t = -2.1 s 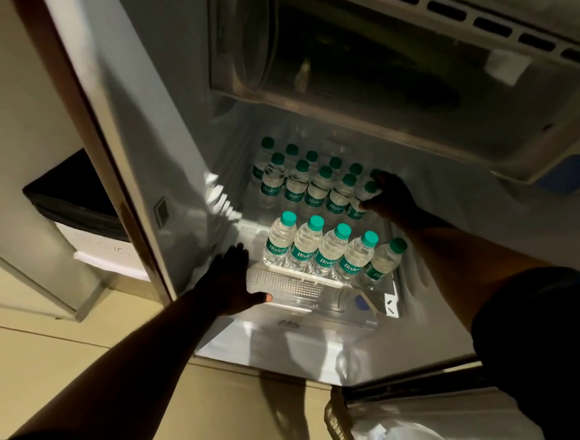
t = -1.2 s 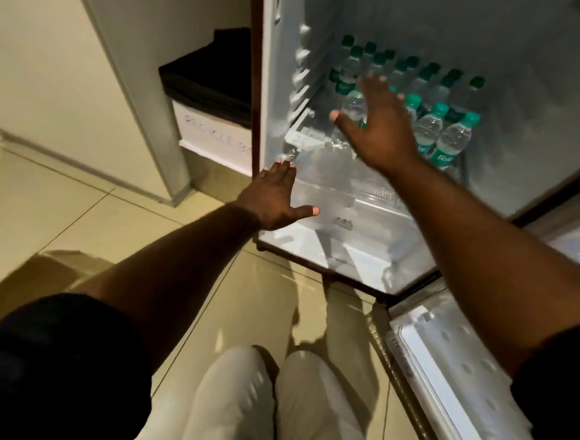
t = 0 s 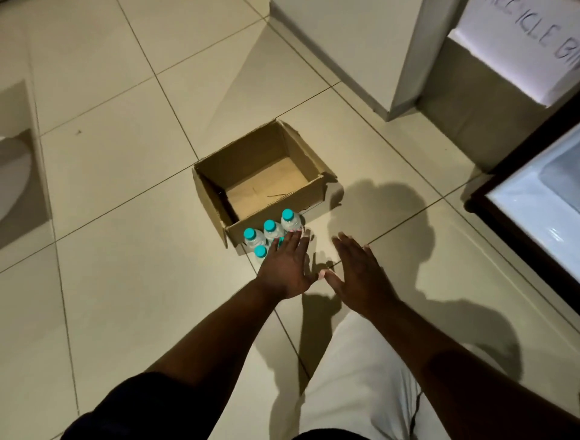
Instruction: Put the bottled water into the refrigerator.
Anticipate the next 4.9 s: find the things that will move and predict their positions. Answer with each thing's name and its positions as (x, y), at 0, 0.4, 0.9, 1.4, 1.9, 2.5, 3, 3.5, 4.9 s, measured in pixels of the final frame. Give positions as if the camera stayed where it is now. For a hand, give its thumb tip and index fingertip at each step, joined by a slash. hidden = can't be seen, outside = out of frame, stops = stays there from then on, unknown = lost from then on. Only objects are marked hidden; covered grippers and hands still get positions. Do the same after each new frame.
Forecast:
small water bottle with teal cap: (289, 254) (290, 252) (320, 265) (427, 275) outside outside hidden hidden outside
left hand: (319, 270)/(307, 234) (292, 259)/(295, 238) (310, 257)/(324, 247) (423, 250)/(444, 240) outside outside outside outside unknown
right hand: (324, 270)/(335, 235) (329, 272)/(341, 240) (348, 269)/(359, 235) (433, 282)/(455, 238) outside outside unknown

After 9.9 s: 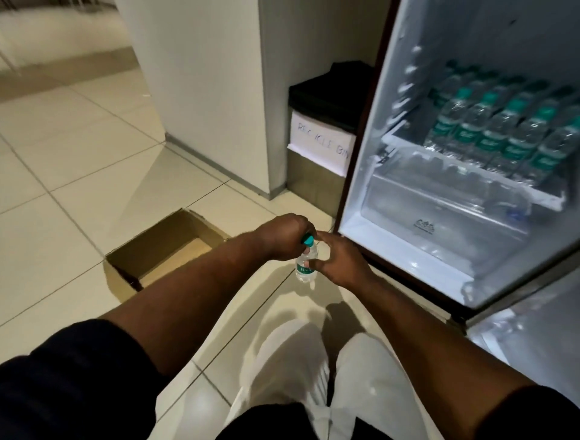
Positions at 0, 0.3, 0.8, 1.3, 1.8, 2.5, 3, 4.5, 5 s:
small water bottle with teal cap: (306, 259) (350, 234) (418, 180) (495, 92) (570, 47) (572, 109) (549, 113) hidden hidden
left hand: (304, 246)/(313, 234) (347, 221)/(356, 211) (416, 175)/(425, 143) (452, 123)/(441, 91) (471, 94)/(455, 69) (456, 103)/(431, 82) (451, 110)/(426, 87) (457, 131)/(430, 94) (403, 205)/(378, 149)
right hand: (305, 264)/(311, 234) (343, 237)/(350, 211) (408, 178)/(421, 167) (496, 79)/(518, 64) (565, 34)/outside (560, 107)/outside (539, 116)/(562, 105) (516, 94)/(555, 68) (424, 184)/(455, 156)

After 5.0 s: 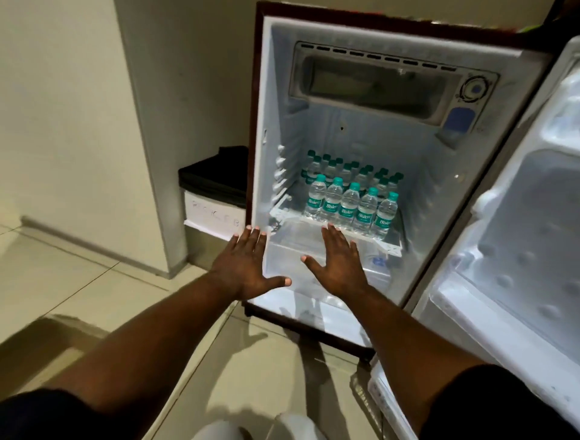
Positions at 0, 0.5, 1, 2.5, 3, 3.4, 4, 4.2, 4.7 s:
small water bottle with teal cap: hidden (69, 431) (69, 431) (90, 408) (153, 378) (206, 350) (283, 287) (304, 262) (332, 188)
left hand: (290, 278)/(264, 229) (232, 384)/(203, 326) outside/(121, 398) (91, 420)/(93, 394) (144, 387)/(157, 360) (194, 339)/(213, 324) (270, 272)/(296, 261) (290, 247)/(303, 216) (307, 203)/(295, 177)
right hand: (305, 255)/(325, 228) (233, 344)/(253, 300) (165, 424)/(183, 367) (131, 415)/(139, 374) (177, 385)/(175, 348) (223, 356)/(221, 320) (280, 289)/(287, 256) (298, 262)/(308, 238) (331, 180)/(343, 170)

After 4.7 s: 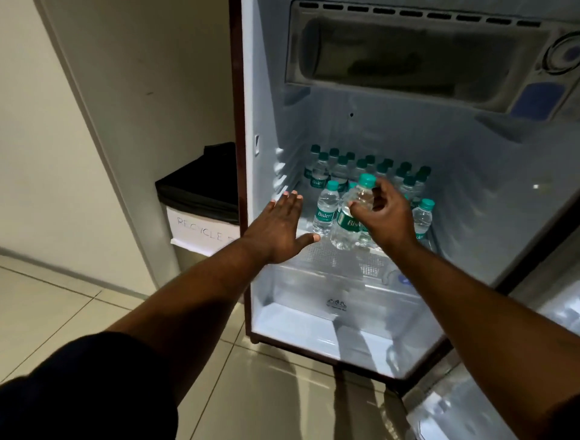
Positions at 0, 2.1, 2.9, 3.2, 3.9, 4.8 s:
small water bottle with teal cap: (353, 212) (383, 180) hidden hidden hidden hidden
left hand: (318, 231)/(299, 193) (311, 206)/(299, 173) (326, 213)/(294, 170) (318, 276)/(281, 220) outside/(159, 382) outside
right hand: (349, 199)/(364, 182) (374, 187)/(391, 178) (367, 161)/(389, 157) (344, 224)/(369, 190) outside/(251, 380) outside

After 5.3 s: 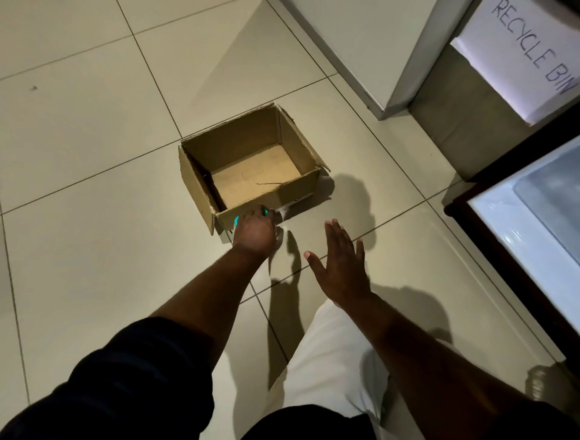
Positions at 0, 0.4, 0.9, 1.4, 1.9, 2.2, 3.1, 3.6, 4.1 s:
small water bottle with teal cap: (267, 222) (283, 232) (343, 257) (454, 271) outside outside outside outside outside
left hand: (273, 234)/(271, 213) (283, 241)/(284, 226) (333, 252)/(349, 236) (441, 243)/(470, 239) outside outside outside outside outside
right hand: (310, 251)/(329, 223) (328, 247)/(345, 220) (387, 252)/(399, 225) (455, 269)/(464, 229) (567, 276)/outside outside unknown

